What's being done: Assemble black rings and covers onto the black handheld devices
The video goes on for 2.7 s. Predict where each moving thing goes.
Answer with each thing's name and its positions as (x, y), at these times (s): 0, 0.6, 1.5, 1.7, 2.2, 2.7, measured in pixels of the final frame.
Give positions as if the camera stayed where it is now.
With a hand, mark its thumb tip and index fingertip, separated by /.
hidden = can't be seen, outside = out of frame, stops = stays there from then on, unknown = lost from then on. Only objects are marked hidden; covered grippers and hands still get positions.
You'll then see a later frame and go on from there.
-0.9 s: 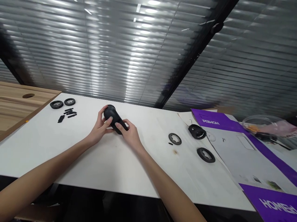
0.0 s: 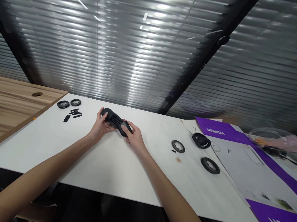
left hand: (110, 111)/(104, 107) (113, 114)/(108, 108) (118, 120)/(112, 109) (118, 122)/(113, 110) (117, 117)/(115, 112) (114, 115)/(118, 120)
right hand: (120, 123)/(120, 121) (118, 127)/(120, 121) (120, 125)/(120, 126) (120, 125)/(123, 128) (118, 128)/(121, 121) (122, 124)/(124, 124)

